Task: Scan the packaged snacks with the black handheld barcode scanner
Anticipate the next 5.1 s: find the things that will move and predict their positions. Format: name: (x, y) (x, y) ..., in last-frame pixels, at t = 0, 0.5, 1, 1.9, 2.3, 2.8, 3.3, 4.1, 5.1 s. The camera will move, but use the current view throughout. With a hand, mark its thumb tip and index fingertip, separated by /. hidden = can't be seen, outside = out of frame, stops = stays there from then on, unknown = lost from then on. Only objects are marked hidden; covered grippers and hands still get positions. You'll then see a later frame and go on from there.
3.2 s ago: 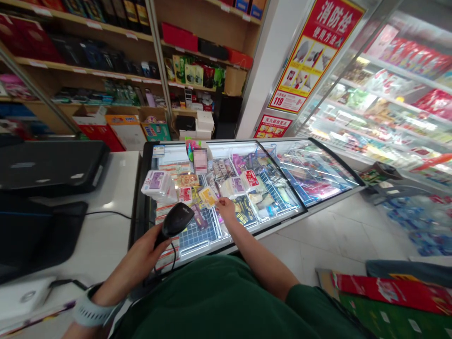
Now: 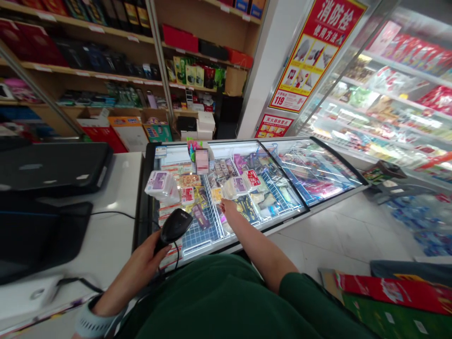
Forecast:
black handheld barcode scanner: (174, 228) (171, 230) (157, 232) (146, 233) (159, 227) (194, 220) (203, 224) (202, 223) (171, 230)
red-label snack packet: (188, 195) (188, 195) (188, 195) (191, 193) (200, 197) (221, 196) (225, 198) (222, 199) (218, 195)
left hand: (171, 244)/(170, 232) (167, 245)/(166, 233) (155, 248)/(153, 238) (145, 249)/(144, 240) (155, 242)/(155, 232) (191, 237)/(190, 218) (198, 243)/(198, 224) (197, 242)/(197, 222) (168, 248)/(166, 233)

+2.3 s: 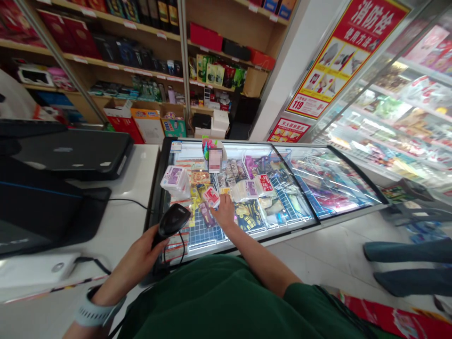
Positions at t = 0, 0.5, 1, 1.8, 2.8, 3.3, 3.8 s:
black handheld barcode scanner: (172, 222) (208, 221) (216, 226) (215, 225) (184, 228) (173, 230) (148, 228)
red-label snack packet: (211, 197) (235, 200) (239, 203) (236, 203) (230, 196) (227, 194) (226, 194)
left hand: (169, 238)/(168, 226) (205, 239)/(204, 218) (210, 245)/(210, 225) (209, 244)/(210, 223) (180, 245)/(179, 230) (167, 247)/(167, 233) (146, 247)/(146, 235)
right hand: (212, 207)/(219, 197) (236, 211)/(244, 201) (240, 214)/(248, 204) (238, 215)/(246, 205) unknown

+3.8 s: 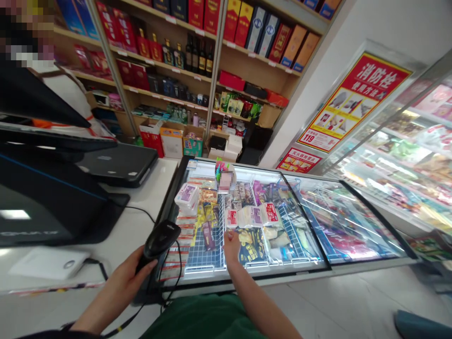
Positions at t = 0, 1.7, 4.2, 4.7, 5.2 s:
black handheld barcode scanner: (160, 240) (112, 230) (142, 211) (181, 234) (210, 242)
purple-label snack packet: (186, 194) (194, 200) (195, 193) (220, 209) (246, 223)
left hand: (156, 259)/(156, 247) (113, 250)/(108, 245) (138, 234)/(139, 218) (175, 258)/(176, 238) (203, 265)/(202, 246)
right hand: (226, 231)/(227, 231) (192, 218)/(202, 212) (196, 196)/(198, 203) (228, 213)/(228, 212) (252, 229)/(252, 227)

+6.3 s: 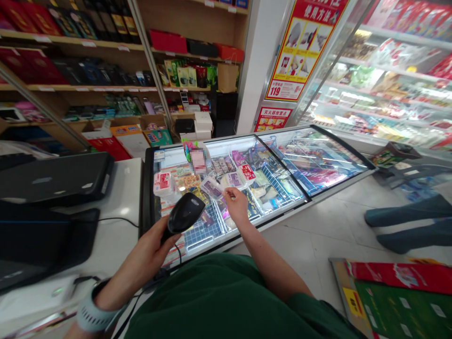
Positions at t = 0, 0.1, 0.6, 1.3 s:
right hand: (224, 193)/(225, 191) (224, 193)/(224, 192) (224, 194)/(224, 193) (221, 199)/(221, 202)

